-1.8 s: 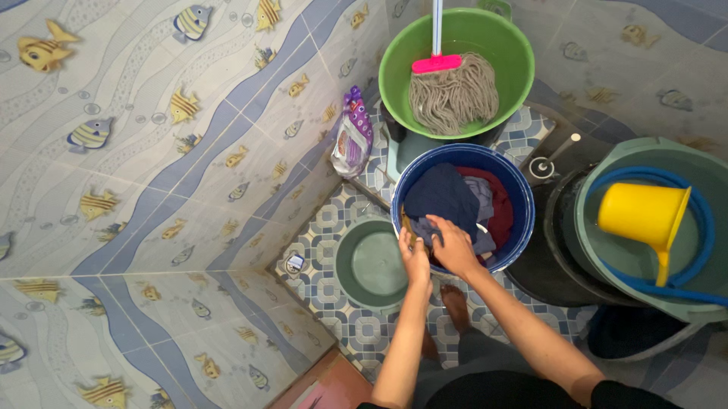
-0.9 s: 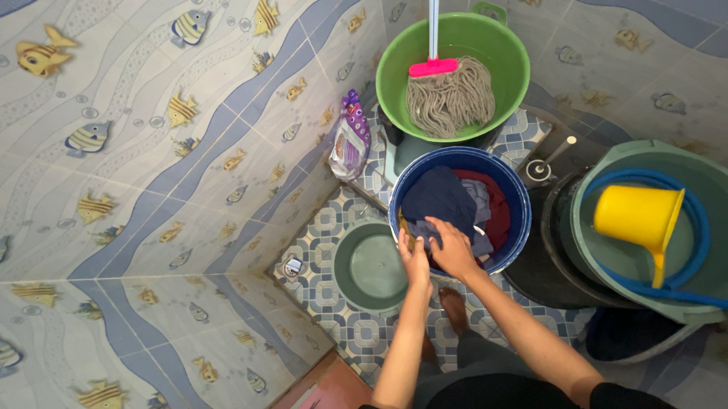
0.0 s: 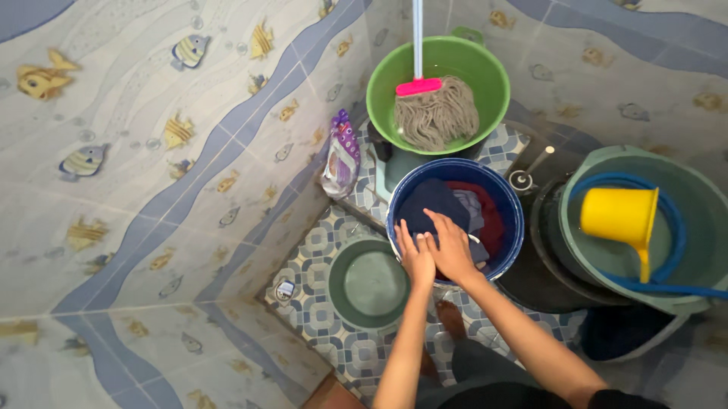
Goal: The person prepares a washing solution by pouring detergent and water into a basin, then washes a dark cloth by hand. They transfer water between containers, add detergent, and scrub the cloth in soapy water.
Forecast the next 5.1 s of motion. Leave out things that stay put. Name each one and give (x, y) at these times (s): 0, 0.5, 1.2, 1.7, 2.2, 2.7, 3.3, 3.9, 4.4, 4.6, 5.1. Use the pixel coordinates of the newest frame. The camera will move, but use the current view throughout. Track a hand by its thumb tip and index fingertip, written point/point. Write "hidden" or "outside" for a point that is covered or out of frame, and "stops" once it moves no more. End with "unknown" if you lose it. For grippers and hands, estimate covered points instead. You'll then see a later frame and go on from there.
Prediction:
string mop with pink head and blue-white handle: (419, 87) (419, 87) (418, 75) (418, 82) (418, 82) (409, 99) (391, 97) (374, 96) (346, 113) (329, 122) (273, 204)
left hand: (420, 233)/(402, 219) (428, 203)/(401, 190) (412, 84)/(391, 75) (412, 70)/(393, 67) (396, 46)/(376, 43) (359, 71)/(352, 70) (338, 69)/(317, 61) (374, 107)/(355, 96) (359, 102)/(343, 100) (334, 105)/(318, 103) (276, 182)/(262, 186)
right hand: (426, 237)/(427, 211) (431, 198)/(435, 174) (419, 48)/(425, 28) (403, 18)/(415, 12) (387, 11)/(392, 8) (373, 100)/(372, 85) (357, 84)/(357, 75) (322, 65)/(331, 55) (289, 63)/(300, 53) (270, 66)/(281, 58) (224, 163)/(227, 147)

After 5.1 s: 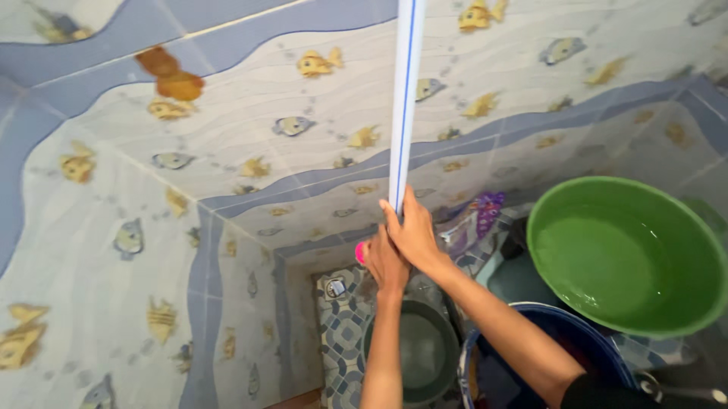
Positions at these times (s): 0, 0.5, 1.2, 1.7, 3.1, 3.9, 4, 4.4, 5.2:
string mop with pink head and blue-white handle: (389, 247) (374, 275) (343, 271) (340, 263) (345, 268) (343, 195) stops
left hand: (406, 234)/(392, 228) (386, 259)/(372, 245) (348, 256)/(338, 242) (344, 245)/(332, 230) (345, 251)/(336, 236) (390, 299)/(378, 280) (408, 309)/(398, 294) (477, 333)/(469, 320) (535, 293)/(524, 277)
right hand: (382, 202)/(393, 189) (353, 243)/(366, 233) (318, 240)/(326, 226) (314, 230)/(322, 217) (318, 232)/(325, 218) (384, 286)/(386, 272) (405, 300)/(407, 288) (489, 331)/(486, 321) (594, 326)/(590, 317)

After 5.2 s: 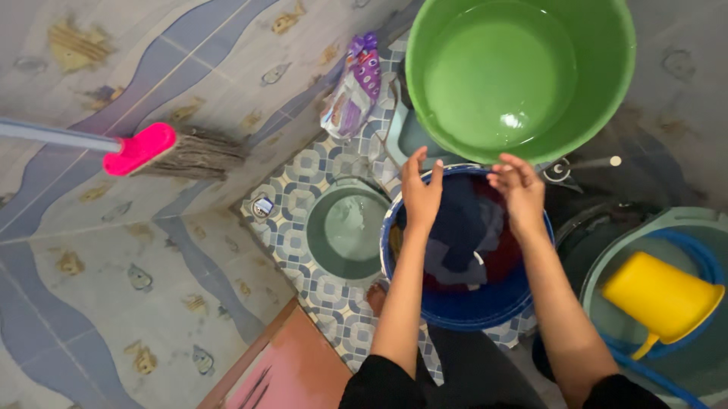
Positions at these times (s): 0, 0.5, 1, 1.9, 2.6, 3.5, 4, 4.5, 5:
large bright green basin: (520, 70) (520, 70) (517, 65) (520, 65) (519, 54) (559, 2) outside outside outside
left hand: (439, 161)/(424, 146) (441, 139)/(419, 129) (434, 136)/(420, 122) (440, 136)/(410, 122) (433, 126)/(418, 99) (480, 51)/(464, 27) (464, 20)/(456, 17) (463, 69)/(461, 60) (454, 85)/(458, 80)
right hand: (507, 166)/(502, 157) (546, 152)/(564, 152) (533, 154)/(529, 150) (549, 137)/(535, 135) (549, 145)/(549, 136) (526, 81)/(529, 72) (532, 42)/(540, 38) (524, 9)/(531, 5) (530, 17)/(539, 13)

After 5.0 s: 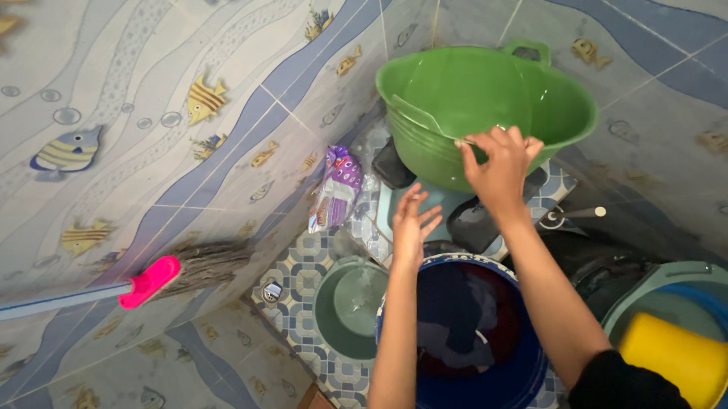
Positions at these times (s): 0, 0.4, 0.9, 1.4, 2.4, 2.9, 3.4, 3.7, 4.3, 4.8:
large bright green basin: (485, 114) (491, 119) (497, 112) (502, 124) (368, 231) (301, 247) (348, 217) (319, 241) (412, 194) (457, 148)
left hand: (413, 195)/(418, 185) (428, 202)/(433, 192) (454, 199)/(458, 191) (474, 194)/(443, 176) (381, 309)/(315, 287) (371, 308)/(300, 280) (418, 309)/(379, 272) (409, 342)/(367, 311) (389, 323)/(374, 302) (397, 290)/(391, 275)
right hand: (460, 145)/(466, 142) (481, 158)/(487, 157) (541, 135)/(546, 139) (484, 191)/(501, 178) (380, 320)/(388, 311) (360, 310)/(367, 313) (376, 312)/(381, 305) (370, 320)/(384, 311) (405, 279)/(404, 278) (442, 223)/(438, 216)

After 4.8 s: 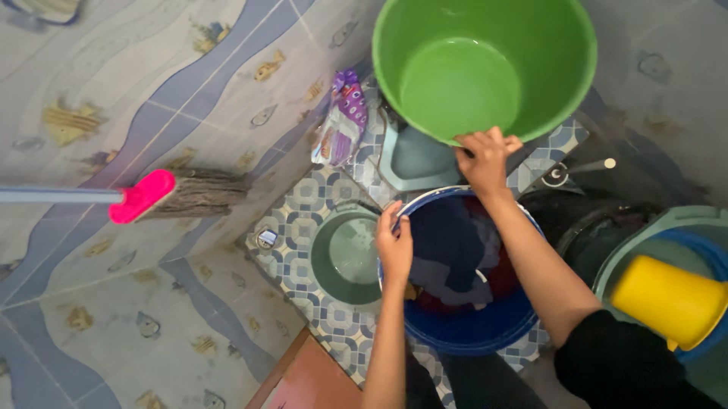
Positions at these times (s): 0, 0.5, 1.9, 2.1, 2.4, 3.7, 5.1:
large bright green basin: (483, 62) (467, 52) hidden hidden hidden hidden hidden
small gray-green basin: (353, 256) (353, 256) (353, 256) (353, 256) (353, 256) (287, 254) (349, 340)
left hand: (405, 217)/(399, 202) (400, 219)/(396, 204) (339, 355)/(342, 351) (350, 359)/(351, 353) (364, 336)/(360, 329) (321, 304)/(315, 305) (348, 373)/(338, 373)
right hand: (457, 150)/(455, 141) (450, 157)/(455, 126) (374, 353)/(371, 345) (389, 342)/(386, 337) (398, 320)/(386, 311) (349, 310)/(342, 315) (473, 350)/(468, 330)

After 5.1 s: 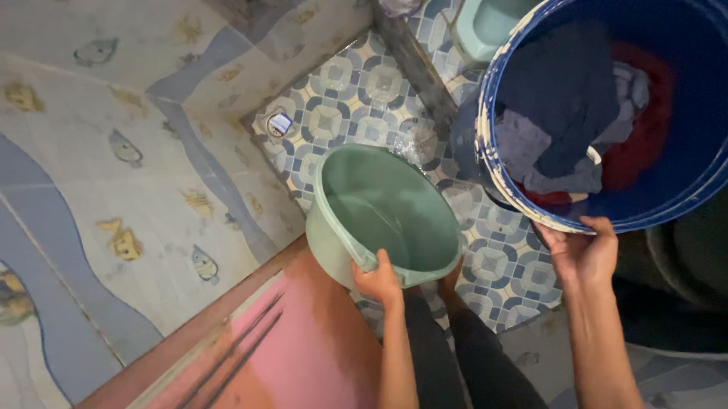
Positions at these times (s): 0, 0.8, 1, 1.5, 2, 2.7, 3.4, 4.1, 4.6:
small gray-green basin: (384, 218) (365, 251) (364, 256) (354, 232) (359, 213) (362, 212) (385, 210) (382, 198) (383, 200)
blue bucket of clothes: (603, 114) (505, 136) (428, 123) (338, 81) (320, 55) (335, 54) (334, 85) stops
left hand: (380, 252)/(367, 251) (368, 271)/(353, 275) (363, 269)/(347, 272) (346, 254)/(330, 269) (348, 249)/(339, 262) (353, 251)/(348, 260) (363, 263)/(349, 276) (365, 264)/(352, 264) (366, 255)/(354, 256)
right hand: (583, 220)/(566, 205) (546, 238)/(547, 224) (483, 202)/(487, 191) (394, 131)/(403, 121) (376, 105)/(386, 94) (397, 102)/(395, 102) (436, 225)/(443, 211) (420, 223)/(432, 205) (422, 229)/(428, 224)

